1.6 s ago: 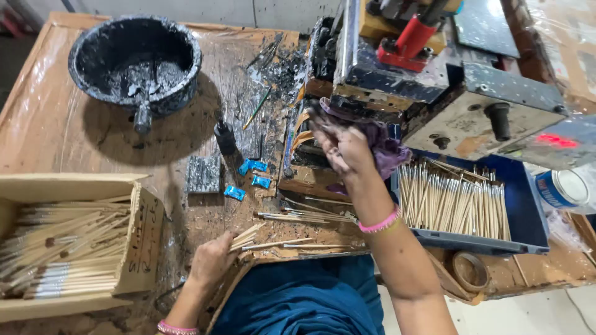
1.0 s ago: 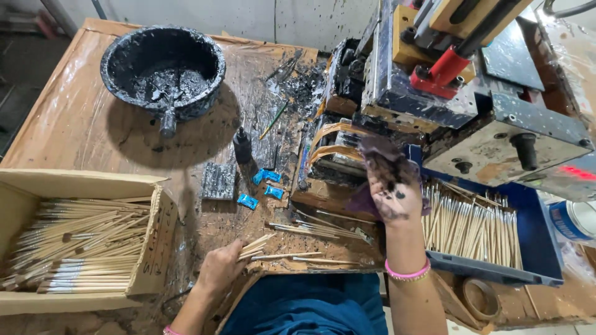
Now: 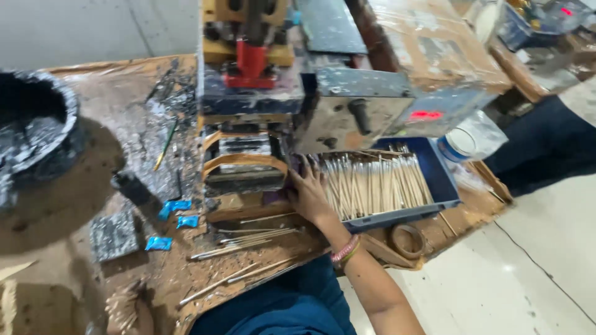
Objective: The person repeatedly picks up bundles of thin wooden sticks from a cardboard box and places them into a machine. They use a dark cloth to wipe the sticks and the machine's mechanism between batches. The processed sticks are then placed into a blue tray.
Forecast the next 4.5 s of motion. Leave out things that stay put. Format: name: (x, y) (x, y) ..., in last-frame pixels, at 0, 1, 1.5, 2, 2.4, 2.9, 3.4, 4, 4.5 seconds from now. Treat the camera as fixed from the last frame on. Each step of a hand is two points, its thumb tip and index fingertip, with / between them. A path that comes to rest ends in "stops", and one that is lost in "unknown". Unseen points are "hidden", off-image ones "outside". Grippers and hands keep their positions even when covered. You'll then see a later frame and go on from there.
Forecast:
purple cloth: (287, 181) (296, 191) stops
bundle of wooden sticks: (124, 305) hidden hidden hidden (261, 256) (154, 134) (169, 123) (154, 129) (148, 270)
right hand: (294, 192)/(296, 169) (425, 151)/(463, 121) (424, 151)/(461, 120) (369, 159)/(400, 129) (310, 220)/(308, 212) (286, 167)/(267, 151) (286, 162)/(277, 147) (291, 167)/(281, 152) (343, 217)/(345, 201)

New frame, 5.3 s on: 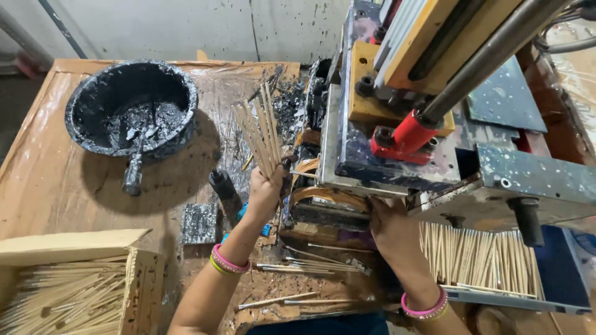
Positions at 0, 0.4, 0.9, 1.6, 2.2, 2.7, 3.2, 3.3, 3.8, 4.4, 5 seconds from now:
bundle of wooden sticks: (262, 138) (259, 147) (296, 239) (268, 133) (244, 193) (303, 287) (262, 132) (270, 134) (269, 137) (306, 254) (275, 131)
thin wooden stick: (312, 176) (328, 177) (448, 253) hidden hidden hidden hidden hidden hidden hidden hidden
thin wooden stick: hidden hidden (322, 241) (326, 173) (348, 194) hidden hidden hidden hidden hidden hidden
thin wooden stick: hidden hidden hidden hidden hidden (347, 269) (325, 171) (328, 172) (332, 172) hidden hidden
left hand: (283, 167)/(291, 160) (273, 172)/(281, 176) (278, 261)/(286, 256) (281, 162)/(281, 169) (252, 209)/(254, 211) (298, 278)/(304, 267) (275, 166)/(276, 172) (284, 163)/(283, 171) (284, 168)/(284, 173) (291, 267)/(298, 262) (284, 164)/(285, 172)
right hand: (376, 210)/(372, 195) (376, 205)/(373, 191) (418, 289)/(424, 260) (375, 200)/(369, 183) (391, 221)/(389, 208) (398, 285)/(400, 267) (374, 202)/(361, 181) (375, 199)/(365, 179) (379, 194)/(374, 182) (407, 277)/(413, 254) (379, 205)/(365, 184)

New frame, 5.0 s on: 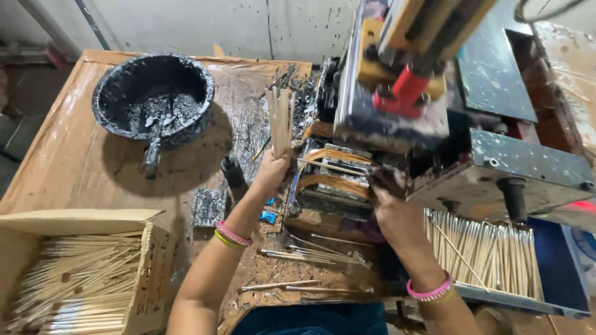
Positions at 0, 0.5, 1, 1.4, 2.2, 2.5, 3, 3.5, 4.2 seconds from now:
bundle of wooden sticks: (280, 123) (283, 128) (206, 241) (310, 226) (272, 125) (236, 164) (325, 232) (280, 121) (258, 171)
thin wooden stick: hidden hidden hidden (344, 239) (316, 161) (358, 193) hidden hidden hidden
thin wooden stick: hidden hidden hidden hidden hidden hidden (363, 245) (333, 162) (354, 178)
left hand: (288, 157)/(288, 164) (294, 156)/(296, 160) (220, 263)/(225, 255) (294, 241)/(298, 240) (287, 156)/(290, 162) (254, 183)/(263, 176) (307, 245)/(303, 248) (290, 152)/(292, 159) (269, 191)/(273, 196)
right hand: (379, 198)/(366, 177) (380, 192)/(378, 179) (438, 266)/(449, 252) (381, 247)/(380, 239) (376, 184)/(375, 176) (405, 226)/(406, 212) (392, 251)/(394, 239) (379, 193)/(374, 174) (395, 207)/(392, 193)

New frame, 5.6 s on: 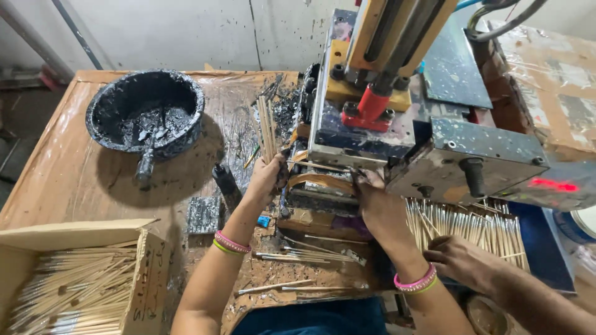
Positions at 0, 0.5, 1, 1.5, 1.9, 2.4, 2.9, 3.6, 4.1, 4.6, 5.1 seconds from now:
bundle of wooden sticks: (267, 130) (216, 196) (287, 187) (266, 131) (268, 129) (214, 232) (267, 164) (272, 128) (207, 170) (294, 196) (268, 125)
thin wooden stick: (321, 167) (434, 228) hidden hidden hidden hidden hidden hidden hidden hidden hidden
thin wooden stick: hidden hidden (333, 220) (317, 164) (315, 161) (441, 229) hidden hidden hidden hidden hidden
thin wooden stick: hidden hidden hidden hidden hidden hidden (315, 194) (307, 161) (392, 200) hidden hidden
thin wooden stick: hidden hidden hidden hidden hidden hidden hidden hidden hidden (329, 224) (315, 160)
left hand: (282, 153)/(280, 161) (227, 214)/(241, 210) (277, 214)/(276, 218) (280, 153)/(278, 163) (277, 153)/(278, 163) (225, 248)/(226, 232) (264, 194)/(273, 198) (279, 155)/(281, 165) (228, 194)/(238, 184) (284, 217)/(290, 222) (279, 152)/(276, 162)
right hand: (365, 189)/(359, 176) (427, 247)/(429, 231) (382, 234)/(373, 222) (361, 190)/(351, 167) (357, 180)/(354, 167) (432, 251)/(434, 239) (369, 212)/(359, 194) (366, 186)/(359, 172) (409, 231)/(413, 219) (374, 235)/(368, 226) (360, 184)/(349, 165)

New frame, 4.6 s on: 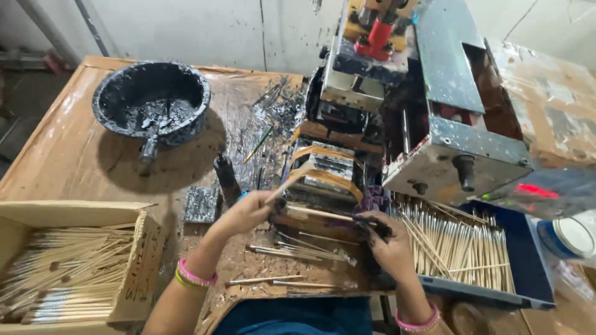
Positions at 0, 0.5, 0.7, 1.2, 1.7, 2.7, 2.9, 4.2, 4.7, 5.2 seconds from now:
bundle of wooden sticks: (287, 184) (263, 111) (265, 109) (208, 147) (300, 192) (267, 114) (261, 136) (270, 112) (257, 132) hidden
thin wooden stick: (321, 213) (309, 149) (313, 147) (372, 187) hidden hidden hidden hidden hidden hidden
thin wooden stick: hidden hidden hidden hidden (330, 214) (310, 149) (329, 168) hidden hidden hidden
thin wooden stick: hidden hidden hidden hidden hidden hidden hidden (313, 151) (324, 159) hidden
left hand: (276, 205)/(282, 210) (273, 140)/(269, 150) (274, 137)/(271, 148) (222, 172)/(224, 165) (283, 210)/(287, 218) (274, 141)/(273, 151) (254, 159)/(259, 151) (276, 137)/(275, 148) (258, 148)/(269, 149) (309, 232)/(316, 230)
right hand: (366, 225)/(360, 215) (353, 173)/(343, 154) (356, 170)/(347, 153) (400, 218)/(403, 206) (361, 219)/(358, 209) (355, 170)/(352, 158) (367, 191)/(365, 179) (354, 172)/(346, 156) (360, 188)/(356, 173) (373, 240)/(370, 229)

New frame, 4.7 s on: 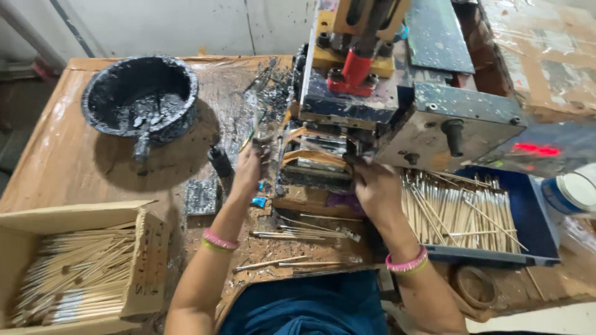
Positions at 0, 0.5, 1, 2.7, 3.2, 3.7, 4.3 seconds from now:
thick bundle of wooden sticks: hidden hidden hidden (89, 251) (49, 212) (220, 235) (263, 209)
thin wooden stick: hidden (346, 226) (306, 139) hidden hidden hidden hidden
left hand: (256, 145)/(267, 145) (311, 224)/(318, 222) (271, 129)/(277, 140) (85, 251)/(84, 245) (52, 233)/(46, 220) (235, 246)/(228, 229) (266, 232)/(267, 218)
right hand: (359, 177)/(354, 162) (375, 227)/(372, 217) (349, 156)/(338, 140) unknown

